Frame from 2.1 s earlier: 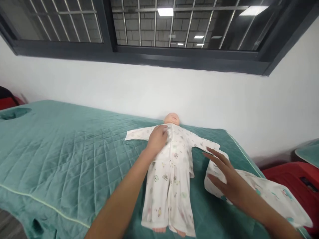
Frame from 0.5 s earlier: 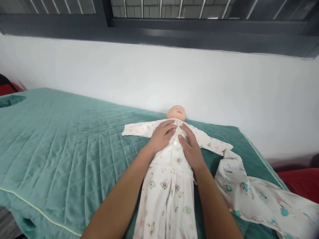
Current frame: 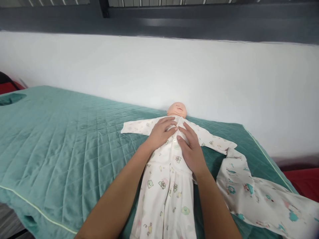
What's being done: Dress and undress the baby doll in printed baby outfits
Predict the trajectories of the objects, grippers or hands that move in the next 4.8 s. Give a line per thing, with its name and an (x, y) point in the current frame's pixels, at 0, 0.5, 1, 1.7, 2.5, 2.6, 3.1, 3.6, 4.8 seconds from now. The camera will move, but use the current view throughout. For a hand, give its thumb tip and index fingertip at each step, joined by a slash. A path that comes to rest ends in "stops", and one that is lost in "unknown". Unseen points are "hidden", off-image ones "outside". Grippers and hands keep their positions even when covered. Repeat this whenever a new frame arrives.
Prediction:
white printed baby shirt: (174, 145) (174, 145) (174, 145) (173, 148) (174, 147) (176, 147) (185, 146) (189, 145) (196, 144)
left hand: (177, 127)/(178, 125) (176, 129)/(179, 129) (175, 133)/(178, 138) (176, 143)/(177, 142) (176, 142)/(180, 142) (175, 142)/(178, 141) (159, 123)/(158, 124) (160, 127)/(158, 128) (153, 127)/(159, 120)
right hand: (178, 136)/(177, 127) (180, 137)/(181, 129) (182, 137)/(182, 139) (177, 141)/(181, 140) (181, 137)/(182, 139) (184, 136)/(185, 139) (190, 135)/(192, 138) (187, 133)/(189, 132) (197, 136)/(199, 139)

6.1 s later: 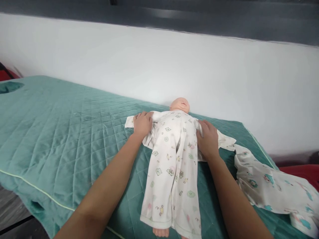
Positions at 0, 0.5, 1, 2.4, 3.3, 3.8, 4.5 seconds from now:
baby doll with white cloth body: (176, 133) (176, 133) (176, 133) (188, 130) (179, 129) (175, 132) (173, 127)
white printed baby shirt: (200, 141) (204, 145) (203, 145) (155, 134) (150, 133) (208, 146) (210, 146)
left hand: (150, 117)/(153, 113) (149, 116)/(153, 113) (148, 118)/(151, 114) (143, 119)/(147, 116) (146, 116)/(147, 112) (149, 117)/(152, 108) (200, 131)/(199, 128)
right hand: (199, 130)/(198, 121) (202, 132)/(203, 125) (204, 131)/(203, 124) (166, 115)/(162, 113) (187, 112)/(184, 108) (204, 127)/(199, 121) (208, 127)/(205, 125)

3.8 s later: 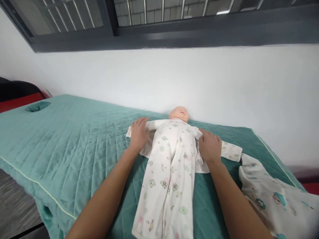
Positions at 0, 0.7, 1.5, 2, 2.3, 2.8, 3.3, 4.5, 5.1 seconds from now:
baby doll with white cloth body: (174, 141) (171, 135) (167, 135) (161, 129) (162, 131) (166, 137) (169, 135) stops
white printed baby pants: (169, 176) (169, 176) (169, 176) (169, 176) (169, 176) (169, 176) (169, 176) (160, 179) (158, 185)
left hand: (147, 127)/(150, 118) (199, 139)/(199, 136) (199, 140)/(200, 138) (192, 128)/(194, 126) (197, 136)/(200, 130) (194, 134)/(192, 130) (166, 125)/(165, 121) (166, 128)/(165, 129) (165, 130)/(163, 135)
right hand: (203, 135)/(199, 129) (207, 135)/(205, 133) (210, 134)/(208, 135) (213, 135)/(212, 135) (225, 136)/(226, 131) (211, 131)/(212, 126) (178, 134)/(178, 124) (169, 141)/(172, 133) (170, 145)/(173, 149)

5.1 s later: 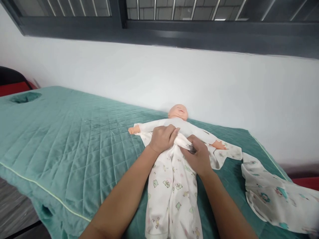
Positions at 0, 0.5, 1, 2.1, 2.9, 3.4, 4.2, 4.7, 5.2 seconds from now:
white printed baby pants: (172, 183) (173, 184) (174, 186) (174, 190) (174, 189) (176, 176) (175, 180) (176, 183) (175, 186)
left hand: (177, 129)/(173, 133) (170, 131)/(164, 141) (161, 144)/(160, 150) (160, 145)/(156, 156) (165, 160)/(160, 160) (171, 146)/(166, 145) (168, 156)/(160, 167) (168, 162)/(163, 162) (168, 169)/(163, 179)
right hand: (182, 144)/(185, 148) (180, 145)/(194, 152) (182, 148)/(194, 154) (185, 163)/(196, 171) (188, 163)/(193, 162) (188, 163)/(190, 151) (185, 161)/(188, 160) (188, 169)/(196, 176) (185, 176)/(194, 182)

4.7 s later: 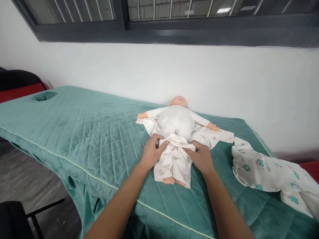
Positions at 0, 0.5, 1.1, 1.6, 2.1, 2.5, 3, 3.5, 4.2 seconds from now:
white printed baby pants: (174, 159) (172, 161) (173, 161) (174, 166) (178, 201) (186, 185) (179, 175) (178, 170) (141, 103)
left hand: (167, 141)/(163, 142) (166, 145)/(162, 153) (172, 192)/(166, 152) (171, 186)/(169, 163) outside/(176, 205) (184, 170)/(171, 168) unknown
right hand: (183, 146)/(190, 152) (180, 151)/(188, 157) (181, 167)/(190, 175) (177, 189)/(184, 184) outside/(201, 229) (245, 175)/(217, 183) unknown

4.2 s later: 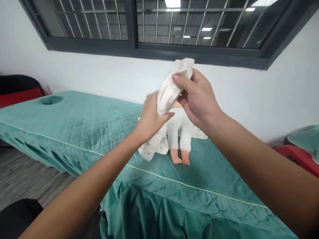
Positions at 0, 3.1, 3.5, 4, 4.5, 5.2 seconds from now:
baby doll with white cloth body: (179, 121) hidden (127, 110) stops
white printed baby shirt: (198, 133) (198, 133) (182, 131) (187, 144) (193, 128) (166, 140)
white printed baby pants: (166, 103) (167, 152) (163, 151) (169, 140) (212, 144) (166, 156)
right hand: (174, 73)/(172, 75) (148, 103)/(152, 109) (178, 117)/(180, 117) (199, 130)/(193, 131) (216, 142)/(212, 134) (176, 135)/(169, 130)

